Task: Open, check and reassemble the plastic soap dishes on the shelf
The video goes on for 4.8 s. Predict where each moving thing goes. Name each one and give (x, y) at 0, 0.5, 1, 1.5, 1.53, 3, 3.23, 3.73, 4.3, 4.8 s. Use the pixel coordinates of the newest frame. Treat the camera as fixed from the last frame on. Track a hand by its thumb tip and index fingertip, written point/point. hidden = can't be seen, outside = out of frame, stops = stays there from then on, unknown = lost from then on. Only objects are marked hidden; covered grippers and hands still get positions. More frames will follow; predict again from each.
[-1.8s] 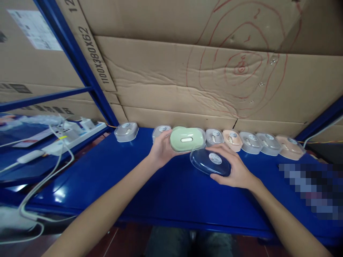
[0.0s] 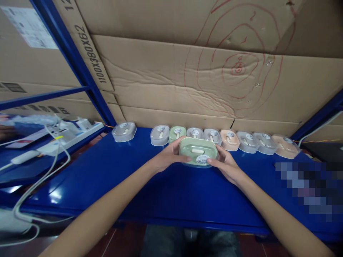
green soap dish: (198, 151) (198, 153) (200, 148) (156, 126) (150, 125) (141, 140) stops
clear lid of green soap dish: (199, 155) (199, 157) (201, 150) (155, 125) (150, 125) (140, 136) stops
left hand: (193, 161)/(195, 142) (190, 165)/(193, 148) (193, 159)/(194, 141) (151, 118)/(146, 117) (147, 117)/(141, 116) (140, 133)/(135, 132) (148, 134)/(135, 131) (150, 136)/(136, 131) stops
right hand: (206, 159)/(205, 146) (205, 166)/(206, 151) (207, 156)/(205, 147) (203, 160)/(201, 155) (203, 160)/(201, 155) (201, 160)/(199, 160) stops

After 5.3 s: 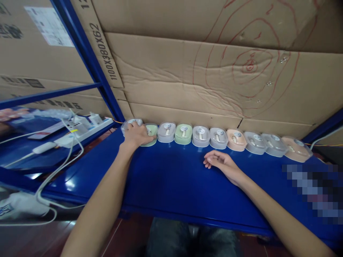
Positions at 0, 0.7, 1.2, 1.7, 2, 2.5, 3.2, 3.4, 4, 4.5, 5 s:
grey soap dish tray: (128, 127) (128, 127) (130, 131) (131, 114) (190, 138) (203, 162) stops
clear lid of grey soap dish: (129, 124) (129, 124) (130, 127) (130, 111) (190, 135) (203, 160) (210, 156) (230, 151) (229, 159) (232, 158) (232, 158)
left hand: (158, 136)/(144, 130) (148, 128)/(149, 124) (133, 125)/(122, 125) (140, 117)/(126, 109) (187, 149)/(190, 130) (197, 177)/(208, 152) (197, 178)/(203, 142) (195, 178)/(203, 152) (193, 178)/(200, 154) (196, 180)/(203, 154) (195, 179)/(201, 147)
right hand: (206, 158)/(205, 159) (206, 159)/(205, 159) (206, 159)/(204, 160) (206, 158)/(204, 159) (211, 155)/(210, 145) (204, 176)/(206, 150) (209, 168)/(210, 148) (230, 160)/(231, 144) (229, 168)/(226, 146) (203, 178)/(199, 155) (204, 174)/(204, 158)

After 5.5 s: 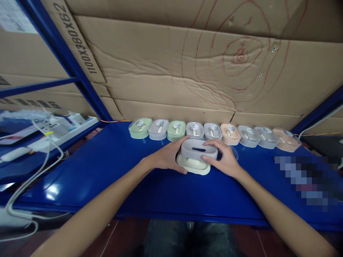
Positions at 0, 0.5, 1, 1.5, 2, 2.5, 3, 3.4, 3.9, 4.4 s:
grey soap dish tray: (199, 151) (192, 174) (187, 174) (187, 174) (189, 175) (199, 153) (189, 155) stops
cream soap dish base: (193, 165) (181, 150) (183, 150) (183, 150) (184, 151) (184, 161) (181, 165) (185, 167) (189, 168) (190, 169)
left hand: (189, 174)/(192, 136) (176, 161)/(180, 142) (177, 151)/(179, 145) (175, 149)/(176, 145) (177, 152)/(178, 145) (177, 158)/(182, 151) (175, 144)/(179, 146) (182, 143)/(181, 149) (187, 173)/(191, 149) (185, 173)/(191, 150)
right hand: (202, 157)/(204, 147) (197, 184)/(193, 162) (191, 195)/(186, 161) (192, 194)/(185, 160) (194, 190)/(187, 162) (200, 164)/(201, 144) (191, 171)/(189, 149) (191, 171)/(189, 152) (192, 170)/(189, 153) (193, 170)/(189, 154)

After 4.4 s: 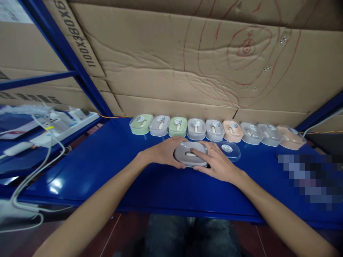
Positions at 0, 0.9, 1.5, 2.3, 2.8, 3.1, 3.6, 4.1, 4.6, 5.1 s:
grey soap dish tray: (191, 154) (191, 154) (192, 153) (193, 155) (193, 157) (193, 157) (193, 157) (200, 161) stops
clear lid of grey soap dish: (228, 151) (228, 151) (228, 151) (228, 151) (228, 151) (228, 151) (223, 150) (208, 152) (201, 157) (200, 157)
cream soap dish base: (191, 166) (191, 166) (191, 166) (192, 168) (192, 169) (195, 169) (195, 169) (202, 172) hidden hidden
left hand: (186, 169)/(192, 146) (186, 169)/(191, 148) (187, 168)/(191, 147) (188, 171)/(192, 148) (188, 173)/(192, 151) (188, 173)/(192, 151) (188, 173)/(192, 149) (196, 178)/(200, 147) (197, 178)/(200, 144) (199, 178)/(201, 149)
right hand: (195, 167)/(190, 150) (195, 167)/(190, 150) (196, 166)/(190, 150) (197, 169)/(193, 151) (195, 171)/(192, 154) (202, 164)/(201, 142) (221, 159)/(215, 143) (205, 162)/(203, 141) (199, 170)/(194, 148) (197, 171)/(192, 150)

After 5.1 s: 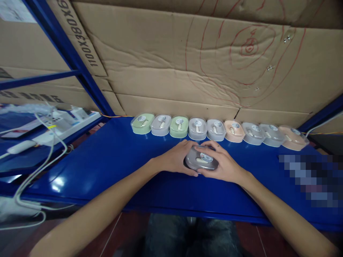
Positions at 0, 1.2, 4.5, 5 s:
grey soap dish tray: (202, 161) (202, 161) (125, 119) (125, 118)
clear lid of grey soap dish: (203, 158) (202, 158) (126, 116) (126, 115)
peach soap dish: (294, 139) (294, 139) (291, 139) (283, 135)
clear lid of peach soap dish: (295, 136) (295, 136) (292, 135) (288, 129)
left hand: (200, 179)/(203, 150) (201, 179)/(203, 150) (144, 120)/(139, 115) (143, 120)/(139, 114)
right hand: (199, 171)/(194, 150) (198, 172)/(194, 152) (285, 131)/(290, 131) unknown

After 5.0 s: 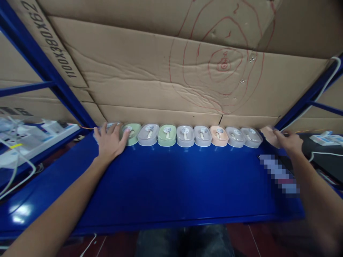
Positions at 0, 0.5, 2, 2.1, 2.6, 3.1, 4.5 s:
peach soap dish: (260, 137) (250, 133) (192, 169) (191, 169) (189, 172) (189, 169) (191, 156)
clear lid of peach soap dish: (263, 132) (257, 126) (199, 153) (204, 149) (213, 153) (212, 154) (220, 154)
left hand: (128, 130)/(124, 124) (154, 136)/(154, 120) (191, 186)/(192, 144) (190, 186)/(191, 144) (187, 190)/(189, 162) (188, 188)/(189, 160) (189, 167)/(185, 143)

